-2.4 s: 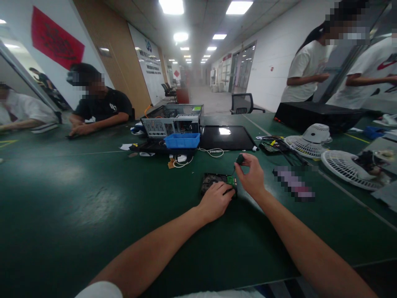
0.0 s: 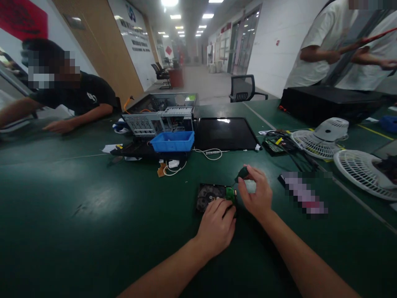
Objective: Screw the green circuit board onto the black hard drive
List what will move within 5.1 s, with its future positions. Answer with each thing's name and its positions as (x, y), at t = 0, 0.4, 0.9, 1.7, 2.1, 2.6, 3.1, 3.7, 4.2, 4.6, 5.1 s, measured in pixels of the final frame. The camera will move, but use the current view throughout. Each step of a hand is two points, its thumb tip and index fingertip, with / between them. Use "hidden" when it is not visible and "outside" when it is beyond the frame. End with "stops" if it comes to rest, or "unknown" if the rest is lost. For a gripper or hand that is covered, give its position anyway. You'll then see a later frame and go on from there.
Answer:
dark green-handled screwdriver: (241, 175) (237, 177) (236, 182) (236, 176) (234, 178) (235, 178) (236, 180) (239, 178) (238, 171) (243, 173) (241, 173)
left hand: (234, 219)/(238, 207) (233, 217)/(237, 209) (234, 213)/(235, 208) (233, 220)/(237, 212) (233, 219)/(237, 213) (243, 227)/(238, 217) (236, 225)/(237, 214) (234, 221)/(236, 212) (230, 209)/(234, 204) (228, 210)/(235, 203) (229, 217)/(235, 206)
right hand: (240, 180)/(248, 167) (236, 180)/(242, 169) (234, 183)/(242, 174) (238, 175)/(239, 165) (239, 169)/(240, 165) (240, 169)/(239, 166) (240, 178)/(241, 169) (241, 179)/(244, 168) (235, 171)/(241, 161) (241, 175)/(251, 162) (239, 176)/(249, 163)

